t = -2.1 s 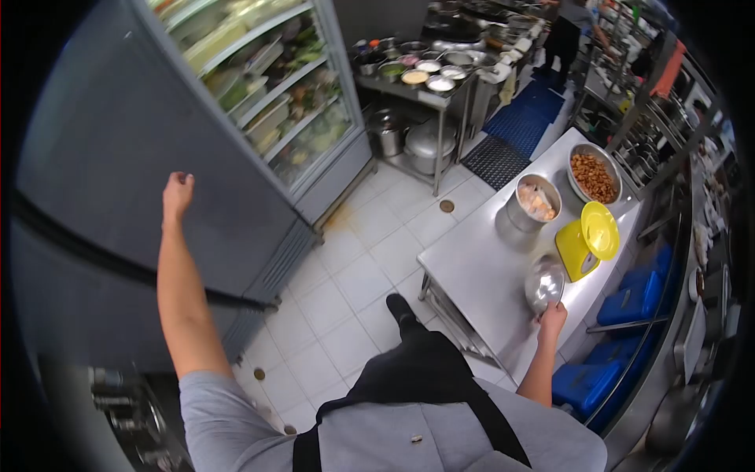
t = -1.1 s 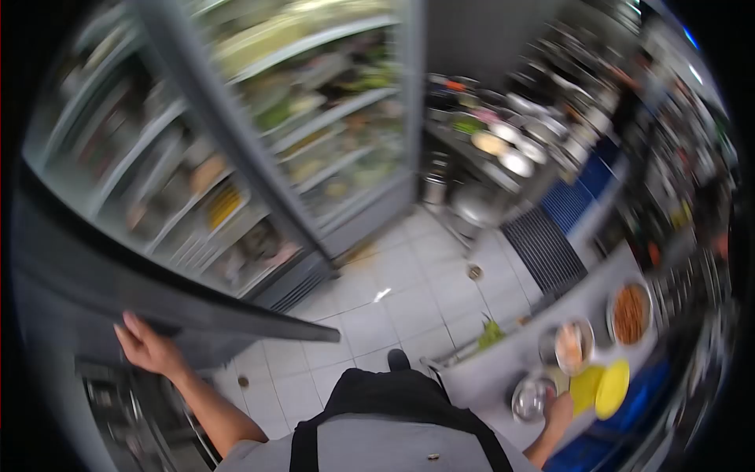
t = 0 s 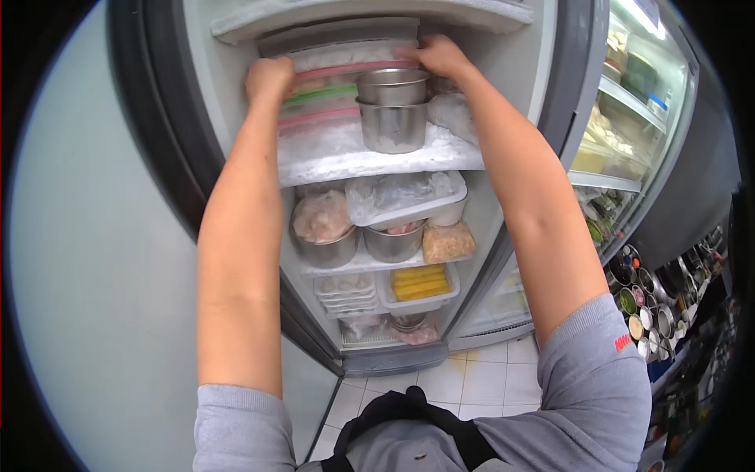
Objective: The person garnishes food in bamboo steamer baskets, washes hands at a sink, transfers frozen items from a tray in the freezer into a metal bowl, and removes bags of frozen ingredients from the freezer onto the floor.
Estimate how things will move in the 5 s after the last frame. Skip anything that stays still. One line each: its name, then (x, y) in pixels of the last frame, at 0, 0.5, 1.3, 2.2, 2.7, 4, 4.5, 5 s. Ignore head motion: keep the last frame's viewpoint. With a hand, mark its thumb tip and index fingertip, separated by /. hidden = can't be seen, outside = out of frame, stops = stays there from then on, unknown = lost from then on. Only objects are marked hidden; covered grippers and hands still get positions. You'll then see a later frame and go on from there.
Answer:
shallow plastic food tray: (342, 55) (368, 55) (361, 59) (477, 282) outside outside stops
translucent plastic lid with label: (342, 47) (368, 46) (362, 45) (503, 255) outside outside stops
left hand: (281, 57)/(278, 69) (300, 42)/(292, 67) (330, 68)/(343, 34) (289, 310)/(310, 354) outside outside stops
right hand: (397, 43)/(423, 39) (427, 39)/(438, 46) (408, 24)/(415, 21) (660, 282)/(596, 228) outside unknown

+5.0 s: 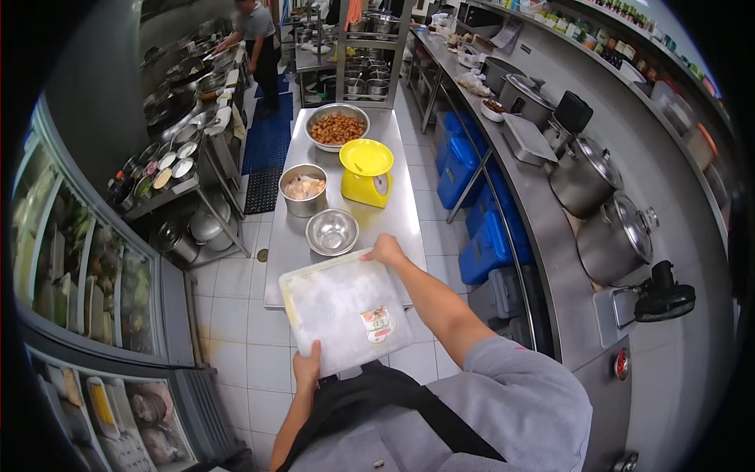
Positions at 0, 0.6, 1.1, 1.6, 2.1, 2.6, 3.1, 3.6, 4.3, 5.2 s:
translucent plastic lid with label: (344, 312) (344, 311) (342, 313) (340, 307) (290, 260) (443, 201) (421, 262) (413, 257) (405, 256) (431, 267)
handful of white frozen rolls: hidden hidden hidden hidden hidden (299, 281) (299, 281) (299, 281) (291, 266) (343, 225)
left hand: (316, 339)/(312, 345) (316, 339)/(311, 346) (315, 339)/(310, 347) (309, 336)/(308, 342) (279, 345)/(302, 338) (290, 335)/(304, 336) (284, 333)/(297, 340) stops
right hand: (362, 256)/(379, 245) (360, 255)/(378, 249) (358, 254)/(375, 252) (358, 239)/(367, 242) (303, 169)/(313, 175) (512, 192)/(503, 186) (474, 276)/(469, 273) (468, 265)/(467, 269) (296, 280)/(305, 257) (487, 278)/(482, 281)

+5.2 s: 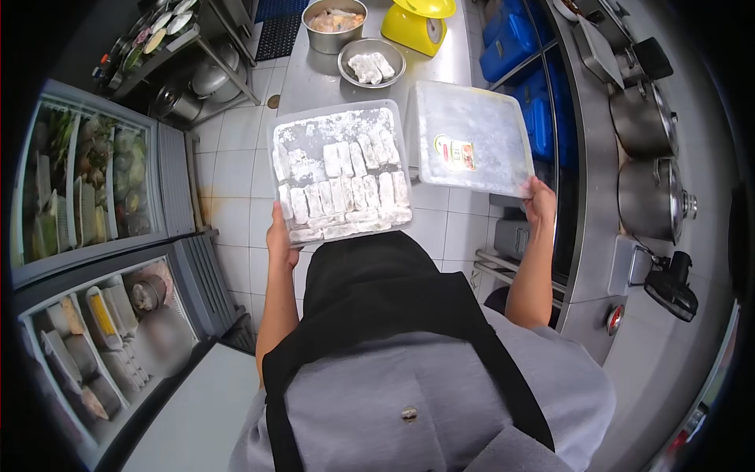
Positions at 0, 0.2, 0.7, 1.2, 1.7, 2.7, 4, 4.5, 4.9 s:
shallow plastic food tray: (342, 172) (337, 175) (338, 178) (344, 173) (341, 178) (159, 308) hidden hidden hidden
translucent plastic lid with label: (471, 138) (438, 154) (341, 173) (344, 169) (341, 174) (159, 302) hidden hidden hidden
left hand: (275, 201)/(294, 202) (272, 204)/(291, 202) (264, 204)/(297, 201) (290, 197)/(297, 205) (299, 208)/(297, 220) (186, 350)/(202, 344) unknown
right hand: (531, 172)/(524, 173) (505, 198)/(497, 197) (419, 201)/(411, 204) (421, 197)/(418, 200) (413, 174)/(409, 200) (125, 374)/(125, 346) unknown

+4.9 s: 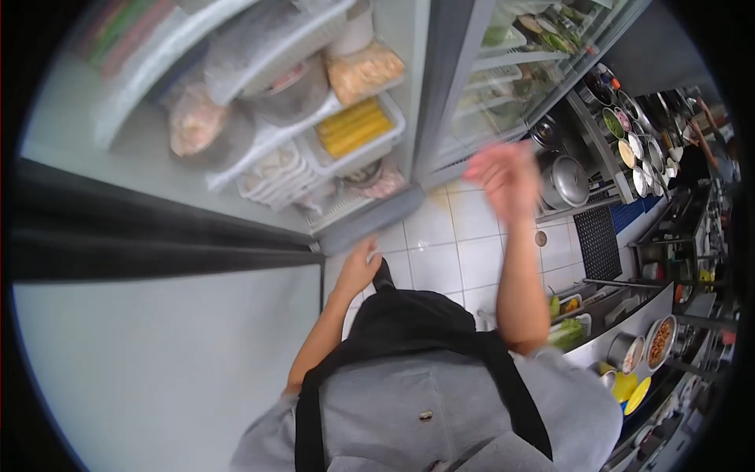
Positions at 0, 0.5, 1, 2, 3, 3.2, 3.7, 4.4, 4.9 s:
round steel container of frozen food: (360, 175) (360, 175) (362, 169) (459, 243) (441, 254) stops
clear bag of pale pink meat: (316, 198) (316, 198) (311, 187) (341, 219) (393, 262) stops
small bag of orange frozen pieces: hidden hidden hidden hidden (348, 146) (348, 146) (323, 151) (350, 218) (369, 255)
left hand: (378, 251)/(375, 239) (412, 363)/(409, 363) (310, 200)/(304, 203) (325, 221)/(323, 210) (347, 212)/(337, 203) (335, 200)/(323, 192) (331, 203)/(319, 195) (341, 231)/(335, 228) (366, 262)/(358, 259)
right hand: (519, 151)/(491, 149) (448, 366)/(445, 363) (379, 182)/(385, 182) (467, 249)/(465, 245) (409, 226)/(408, 219) (379, 217)/(376, 210) (307, 148)/(303, 138) (371, 230)/(364, 223) (392, 272)/(380, 269)

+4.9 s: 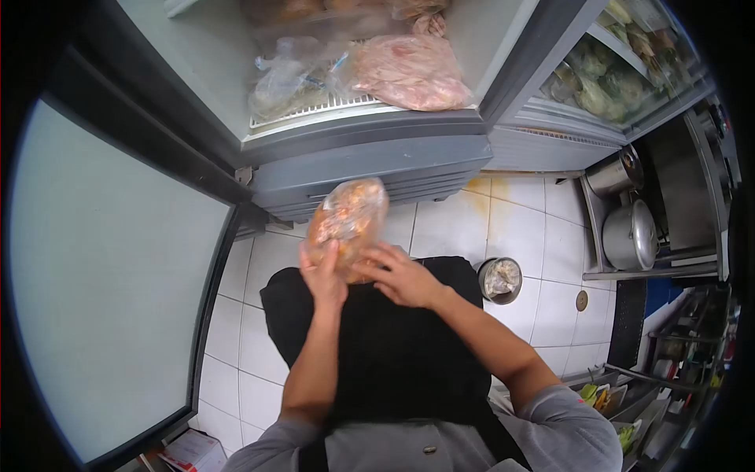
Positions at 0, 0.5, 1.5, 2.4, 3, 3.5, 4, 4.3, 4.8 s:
small bag of orange frozen pieces: (347, 224) (329, 265) (313, 261) stops
knotted bag of tan frozen food: (419, 9) (412, 2) outside (389, 11) (441, 81) (320, 269) hidden hidden hidden
bag of yellow-brown frozen food: (295, 9) (295, 9) (295, 9) (295, 9) (295, 9) (295, 9) (295, 9) (295, 9) (278, 10)
whitish bag of grey frozen food: (289, 80) (289, 80) (289, 80) (289, 80) (316, 65) (316, 71) stops
left hand: (334, 238)/(320, 227) (314, 247)/(312, 255) (357, 99)/(334, 66) (351, 103)/(320, 67) (313, 68)/(303, 55) (296, 91)/(264, 67) (297, 87)/(262, 69) (300, 88)/(264, 71) (297, 107)/(281, 87)
right hand: (383, 281)/(360, 265) (373, 257)/(371, 245) outside outside (502, 66)/(484, 40) (331, 264)/(316, 263) (304, 255)/(307, 254) outside outside

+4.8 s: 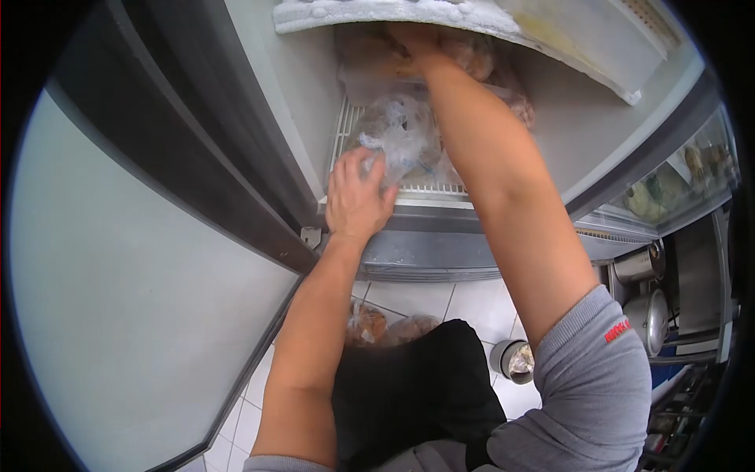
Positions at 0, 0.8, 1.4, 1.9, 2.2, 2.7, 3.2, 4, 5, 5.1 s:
bag of yellow-brown frozen food: (377, 57) (445, 176) (385, 358) (347, 371) (370, 414) (370, 414) (370, 414) (370, 414) (370, 414) hidden
bag of peach-colored frozen meat: (472, 57) (472, 57) (472, 57) (472, 57) (472, 57) (472, 57) (460, 59) (467, 153) (358, 355) (344, 364)
whitish bag of grey frozen food: (395, 133) (390, 144) (384, 155) (384, 155) (394, 153) (396, 145) (379, 137) (371, 128) (371, 128) hidden
left hand: (390, 184)/(380, 159) (395, 182)/(368, 149) (342, 357)/(359, 331) (331, 339)/(318, 336) (383, 155)/(358, 129) (343, 104)/(337, 98) (416, 170)/(394, 131) (400, 158)/(389, 120) (345, 339)/(339, 346) (320, 350)/(316, 357)
right hand: (379, 2)/(395, 3) (494, 106)/(488, 98) (408, 388)/(403, 387) (354, 354)/(340, 353) (415, 140)/(428, 128) (450, 118)/(440, 108) (428, 43)/(435, 33) (489, 209)/(484, 190) (456, 316)/(450, 311) (425, 320)/(419, 315)

